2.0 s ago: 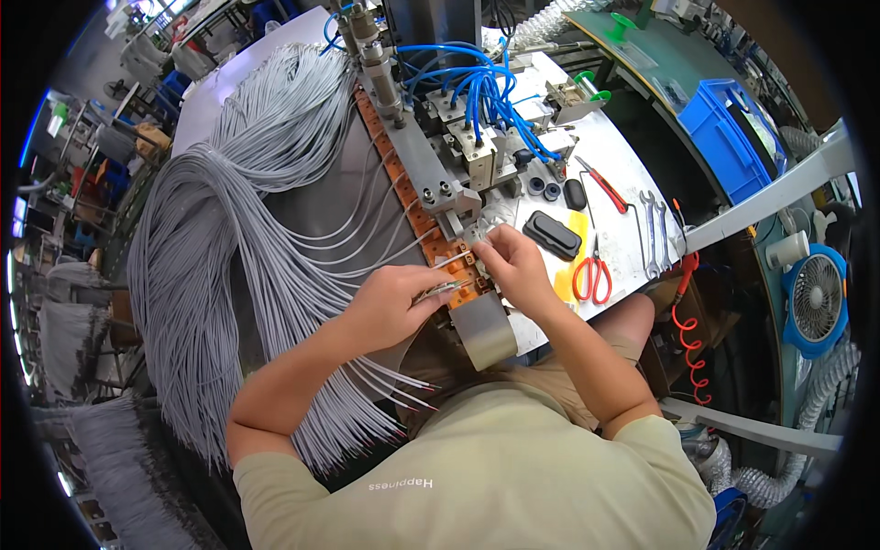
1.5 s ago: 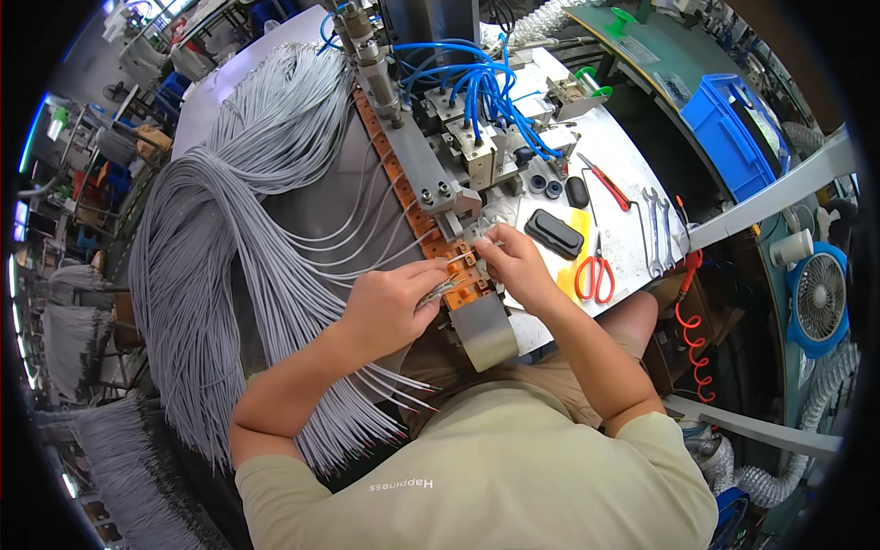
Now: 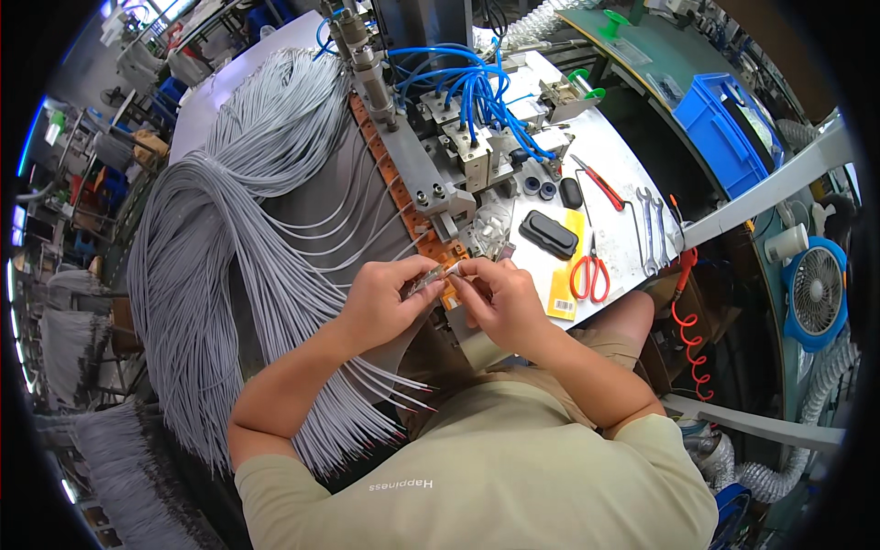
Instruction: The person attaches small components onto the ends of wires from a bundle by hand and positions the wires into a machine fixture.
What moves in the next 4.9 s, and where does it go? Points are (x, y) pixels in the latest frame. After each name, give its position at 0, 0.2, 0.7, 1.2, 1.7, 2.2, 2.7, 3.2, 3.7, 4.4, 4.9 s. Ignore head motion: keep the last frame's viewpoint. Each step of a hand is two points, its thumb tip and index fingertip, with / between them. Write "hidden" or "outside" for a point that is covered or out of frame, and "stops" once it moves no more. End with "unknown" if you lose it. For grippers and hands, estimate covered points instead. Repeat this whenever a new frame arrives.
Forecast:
handful of grey wires: (425, 280) (426, 287) (428, 276) (434, 285) (421, 274) (424, 278) (424, 276) (434, 318) (432, 294) (428, 273) (423, 277)
grey wire: hidden (443, 279) (449, 260) (448, 262) (419, 240) (419, 240) (419, 240) hidden hidden hidden hidden
grey wire: hidden hidden hidden hidden hidden hidden (440, 276) (448, 263) (447, 263) (418, 241) (418, 241)
left hand: (435, 286)/(436, 274) (441, 290)/(442, 281) (439, 275)/(435, 255) (443, 295)/(444, 278) (439, 283)/(443, 271) (434, 285)/(435, 273) (436, 288)/(445, 283) (446, 323)/(452, 304) (447, 323)/(449, 308) (437, 284)/(439, 280) (433, 289)/(431, 275)
right hand: (454, 289)/(458, 280) (451, 286)/(457, 277) (468, 251)/(482, 252) (471, 241)/(477, 248) (472, 280)/(477, 273) (455, 288)/(456, 275) (456, 290)/(463, 277) (474, 244)/(485, 252) (473, 243)/(480, 252) (460, 282)/(465, 273) (452, 290)/(453, 276)

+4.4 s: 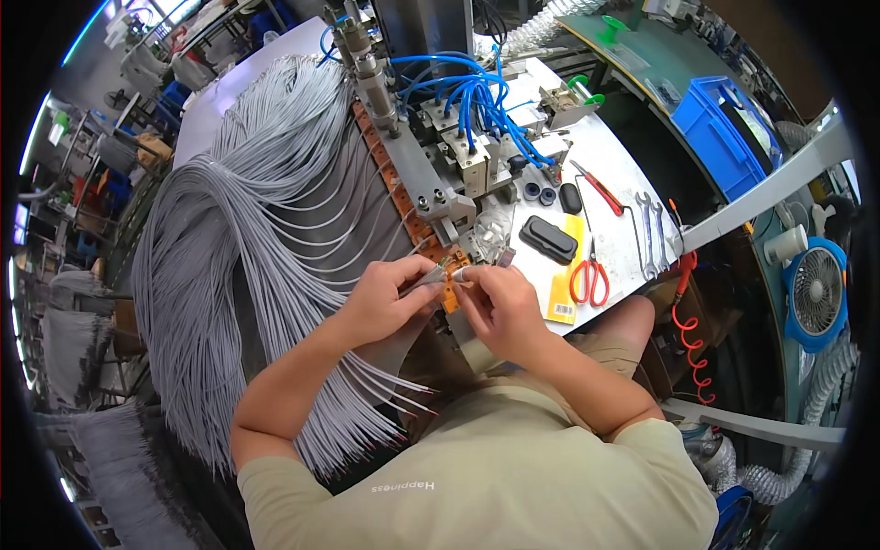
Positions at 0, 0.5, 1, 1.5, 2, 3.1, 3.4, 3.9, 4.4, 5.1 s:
handful of grey wires: (428, 278) (422, 282) (426, 286) (448, 316) (430, 281) (423, 274) (425, 279) (424, 289) (433, 306) (427, 287)
grey wire: hidden hidden (442, 283) (448, 267) (446, 268) (418, 246) (418, 246) hidden hidden hidden
grey wire: hidden hidden hidden hidden hidden hidden hidden (440, 303) (444, 268) (412, 251)
left hand: (436, 289)/(438, 285) (432, 294)/(430, 280) (437, 298)/(438, 295) (444, 333)/(443, 308) (424, 292)/(431, 275) (434, 284)/(435, 270) (435, 284)/(436, 270) (437, 297)/(441, 294) (440, 314)/(449, 295) (438, 294)/(448, 277)
right hand: (459, 287)/(464, 278) (451, 295)/(451, 281) (454, 300)/(459, 288) (483, 252)/(490, 256) (471, 250)/(477, 257) (451, 287)/(456, 275) (456, 281)/(459, 271) (457, 302)/(467, 292) (471, 248)/(480, 255) (494, 241)/(500, 246)

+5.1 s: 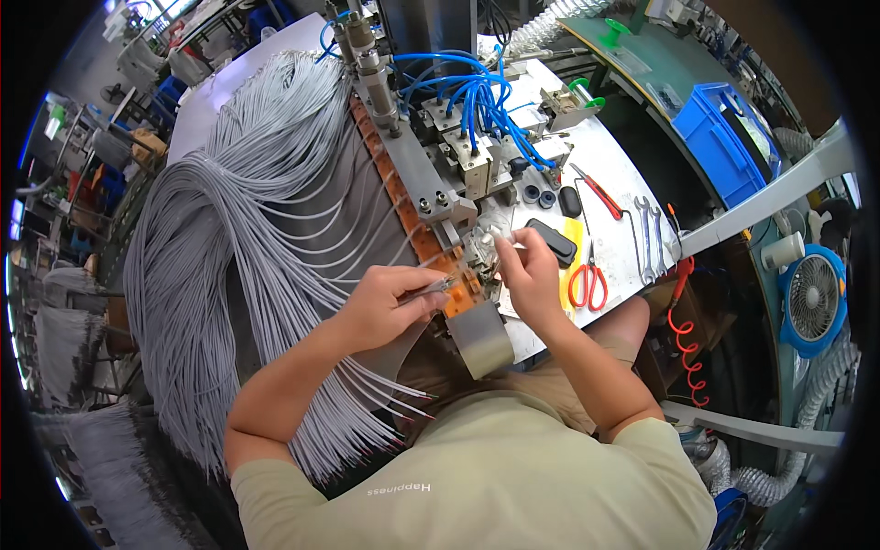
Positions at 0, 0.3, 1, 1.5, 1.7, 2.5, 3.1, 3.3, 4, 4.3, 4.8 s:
handful of grey wires: (428, 289) (428, 279) (427, 289) (427, 289) (428, 289) (414, 255) (435, 302) (425, 279) (423, 286) (427, 295) (433, 283)
left hand: (439, 296)/(449, 279) (437, 291)/(443, 287) (436, 299)/(435, 285) (439, 300)/(442, 289) (438, 306)/(445, 292) (392, 287)/(397, 273) (443, 327)/(455, 317) (438, 286)/(447, 279) (434, 296)/(434, 282) (435, 298)/(437, 287) (433, 282)/(435, 264)
right hand: (496, 243)/(501, 248) (462, 303)/(466, 295) (455, 299)/(457, 286) (458, 299)/(462, 286) (455, 303)/(462, 291) (479, 340)/(487, 340) (526, 523)/(518, 485) (469, 312)/(479, 304) (457, 297)/(460, 285) (454, 302)/(459, 287) (463, 268)/(471, 264)

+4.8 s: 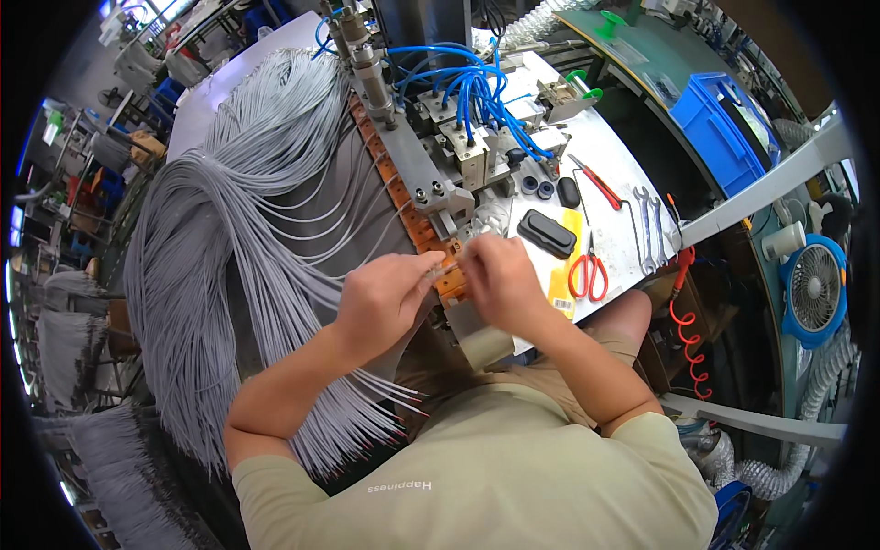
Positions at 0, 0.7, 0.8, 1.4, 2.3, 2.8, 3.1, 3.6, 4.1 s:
handful of grey wires: (432, 275) (422, 278) (424, 279) (424, 277) (423, 284) (442, 269) (435, 298) (423, 273) (427, 276)
grey wire: (447, 267) (444, 262) (447, 262) (417, 240) (417, 240) hidden hidden hidden hidden
grey wire: hidden hidden hidden hidden (439, 278) (458, 257) (444, 262) stops
left hand: (432, 274)/(434, 255) (417, 285)/(429, 265) (424, 282)/(433, 266) (440, 285)/(442, 272) (435, 283)/(440, 274) (441, 279)/(444, 258) (445, 315)/(451, 299) (437, 281)/(438, 272) (432, 284)/(436, 274)
right hand: (462, 260)/(471, 256) (470, 241)/(476, 249) (476, 244)/(481, 248) (460, 283)/(461, 268) (451, 289)/(456, 277) (471, 247)/(481, 247) (473, 242)/(479, 251) (483, 251)/(489, 253) (455, 286)/(454, 270)

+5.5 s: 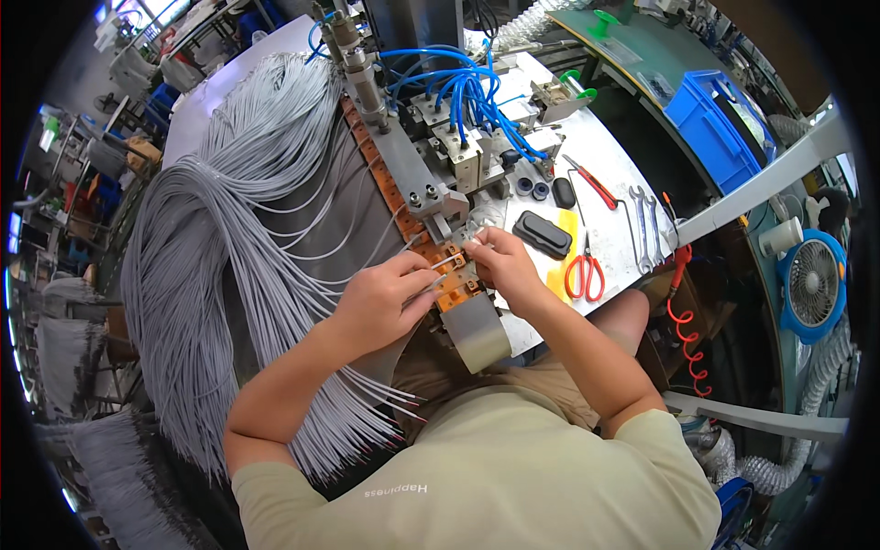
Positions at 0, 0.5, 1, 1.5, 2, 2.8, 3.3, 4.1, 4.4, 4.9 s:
handful of grey wires: (429, 286) (426, 271) (424, 273) (422, 286) (428, 274) (410, 279) (428, 272) (422, 277) (421, 277) (433, 287)
grey wire: (441, 263) (411, 244) (411, 244) (411, 244) hidden hidden hidden hidden hidden hidden
grey wire: hidden hidden hidden (435, 281) (442, 268) (437, 264) (410, 243) (410, 243) (410, 243) hidden
left hand: (435, 290)/(438, 272) (431, 282)/(436, 276) (430, 284)/(435, 273) (430, 296)/(434, 293) (428, 281)/(435, 266) (417, 282)/(425, 268) (432, 283)/(437, 269) (426, 282)/(430, 269) (426, 288)/(432, 288) (429, 296)/(437, 283)
right hand: (463, 243)/(470, 249) (451, 284)/(458, 279) (447, 282)/(450, 276) (447, 293)/(456, 285) (452, 270)/(468, 265) (461, 242)/(468, 248) (481, 262)/(483, 266) (442, 282)/(448, 276) (442, 282)/(452, 275) (464, 246)/(473, 252)

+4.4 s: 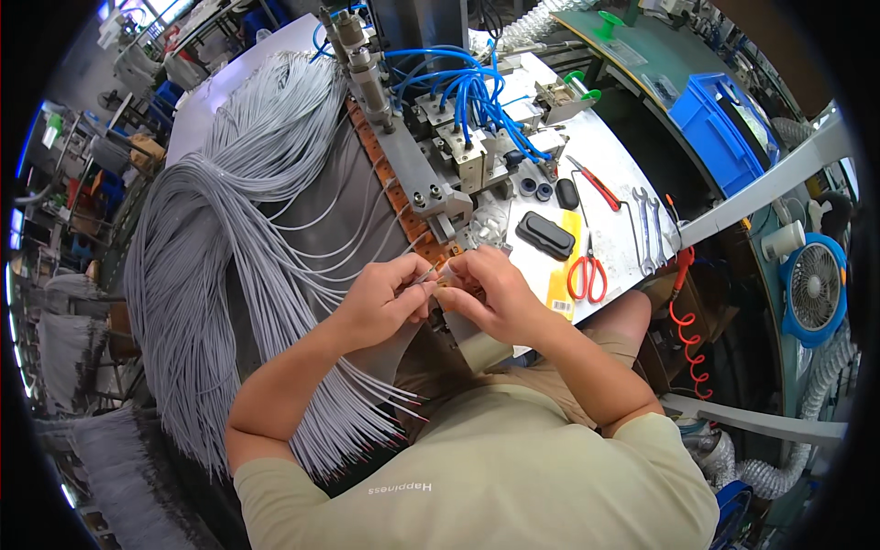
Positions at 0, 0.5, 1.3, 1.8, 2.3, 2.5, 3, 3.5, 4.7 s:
large bundle of grey wires: (230, 213) (230, 213) (230, 213) (230, 213) (230, 213) (230, 213) (230, 213) (222, 182) (235, 204)
grey wire: (437, 276) (442, 264) (413, 243) (413, 243) (413, 243) (413, 243) hidden hidden hidden
grey wire: hidden hidden (433, 275) (430, 277) (435, 285) (433, 283) (439, 265) (436, 265) (409, 250)
left hand: (428, 288)/(435, 289) (431, 297)/(439, 284) (432, 286)/(435, 273) (430, 288)/(430, 274) (431, 292)/(432, 282) (434, 296)/(436, 291) (313, 231)/(314, 201) (238, 149)/(226, 142) (369, 335)/(401, 324)
right hand: (445, 283)/(455, 275) (467, 247)/(476, 253) (453, 285)/(457, 274) (448, 286)/(450, 278) (451, 292)/(452, 280) (455, 293)/(457, 284) (469, 248)/(479, 252) (465, 242)/(472, 248) (599, 491)/(550, 492)

